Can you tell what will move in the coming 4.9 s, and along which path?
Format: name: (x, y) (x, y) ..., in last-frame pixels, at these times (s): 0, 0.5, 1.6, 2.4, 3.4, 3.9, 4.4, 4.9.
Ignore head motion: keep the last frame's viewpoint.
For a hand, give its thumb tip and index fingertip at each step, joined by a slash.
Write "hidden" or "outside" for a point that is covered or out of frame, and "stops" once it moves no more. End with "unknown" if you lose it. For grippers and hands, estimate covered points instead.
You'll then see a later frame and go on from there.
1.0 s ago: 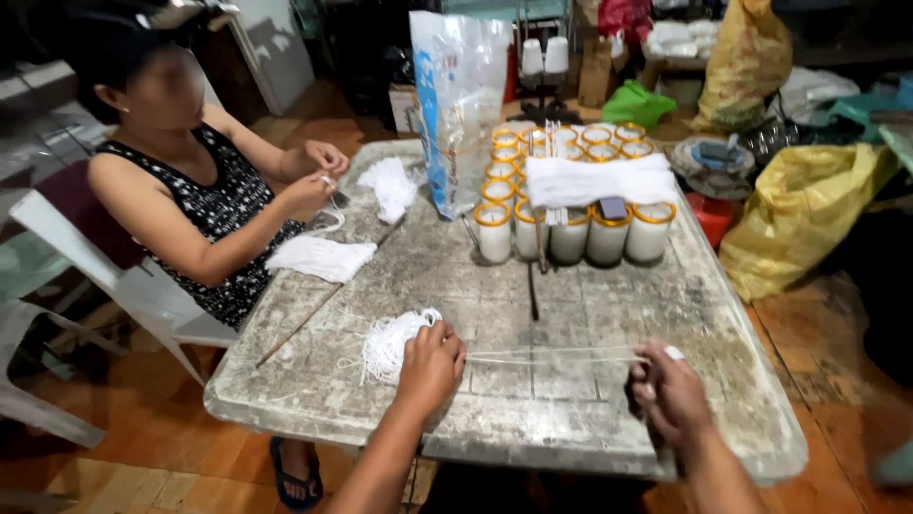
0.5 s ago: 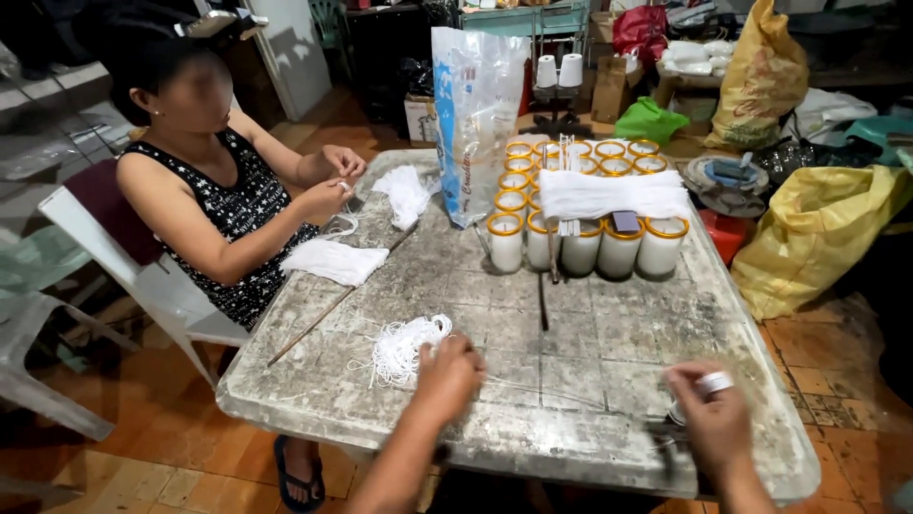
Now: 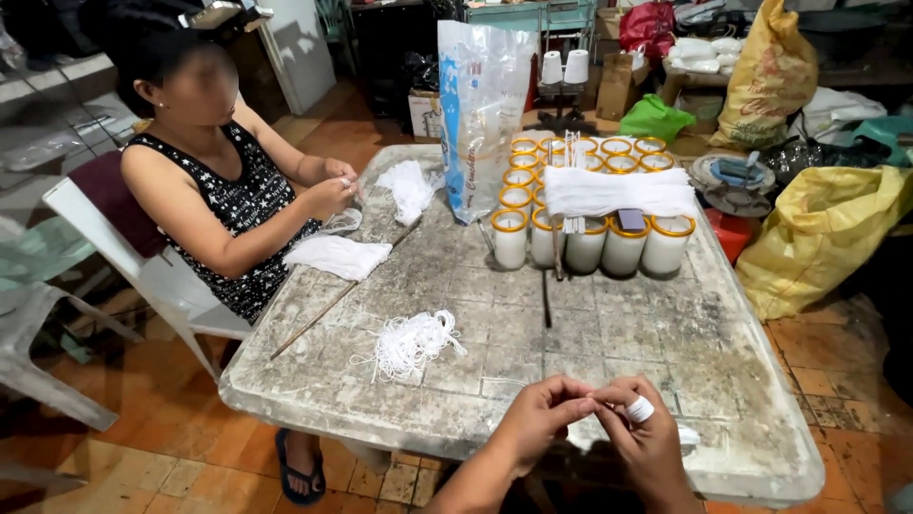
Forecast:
bundle of straightened white strings: (636, 417) (589, 489) (616, 448) (649, 410) (546, 390) (742, 424) (901, 484) (616, 360)
tangled pile of white string: (412, 343) (412, 343) (412, 343) (412, 343) (429, 335) (444, 342) (456, 340) (426, 347)
left hand: (594, 403)/(593, 400) (610, 436)/(608, 431) (583, 387)/(580, 389) (548, 401)/(550, 409) (432, 341)/(427, 333) (428, 340)/(427, 336) (422, 343)/(432, 322) (589, 388)/(594, 362)
right hand: (595, 404)/(593, 400) (575, 407)/(562, 374) (615, 379)/(616, 392) (774, 344)/(758, 322) (510, 340)/(511, 337) (780, 365)/(783, 368) (912, 385)/(902, 379) (584, 370)/(588, 378)

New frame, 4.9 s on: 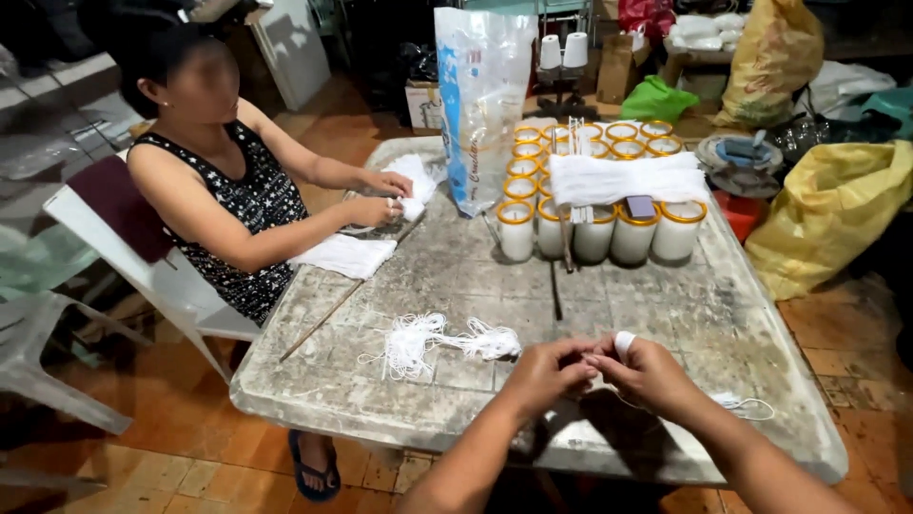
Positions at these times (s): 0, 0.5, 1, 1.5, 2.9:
bundle of straightened white strings: (625, 347) (644, 360) (702, 418) stops
left hand: (598, 376)/(603, 349) (607, 353)/(605, 329) (551, 360)/(547, 363) (567, 383)/(567, 379) (522, 396)/(518, 404)
right hand: (593, 358)/(597, 365) (616, 382)/(618, 387) (691, 353)/(695, 353) (701, 350)/(700, 350) (684, 363)/(681, 357)

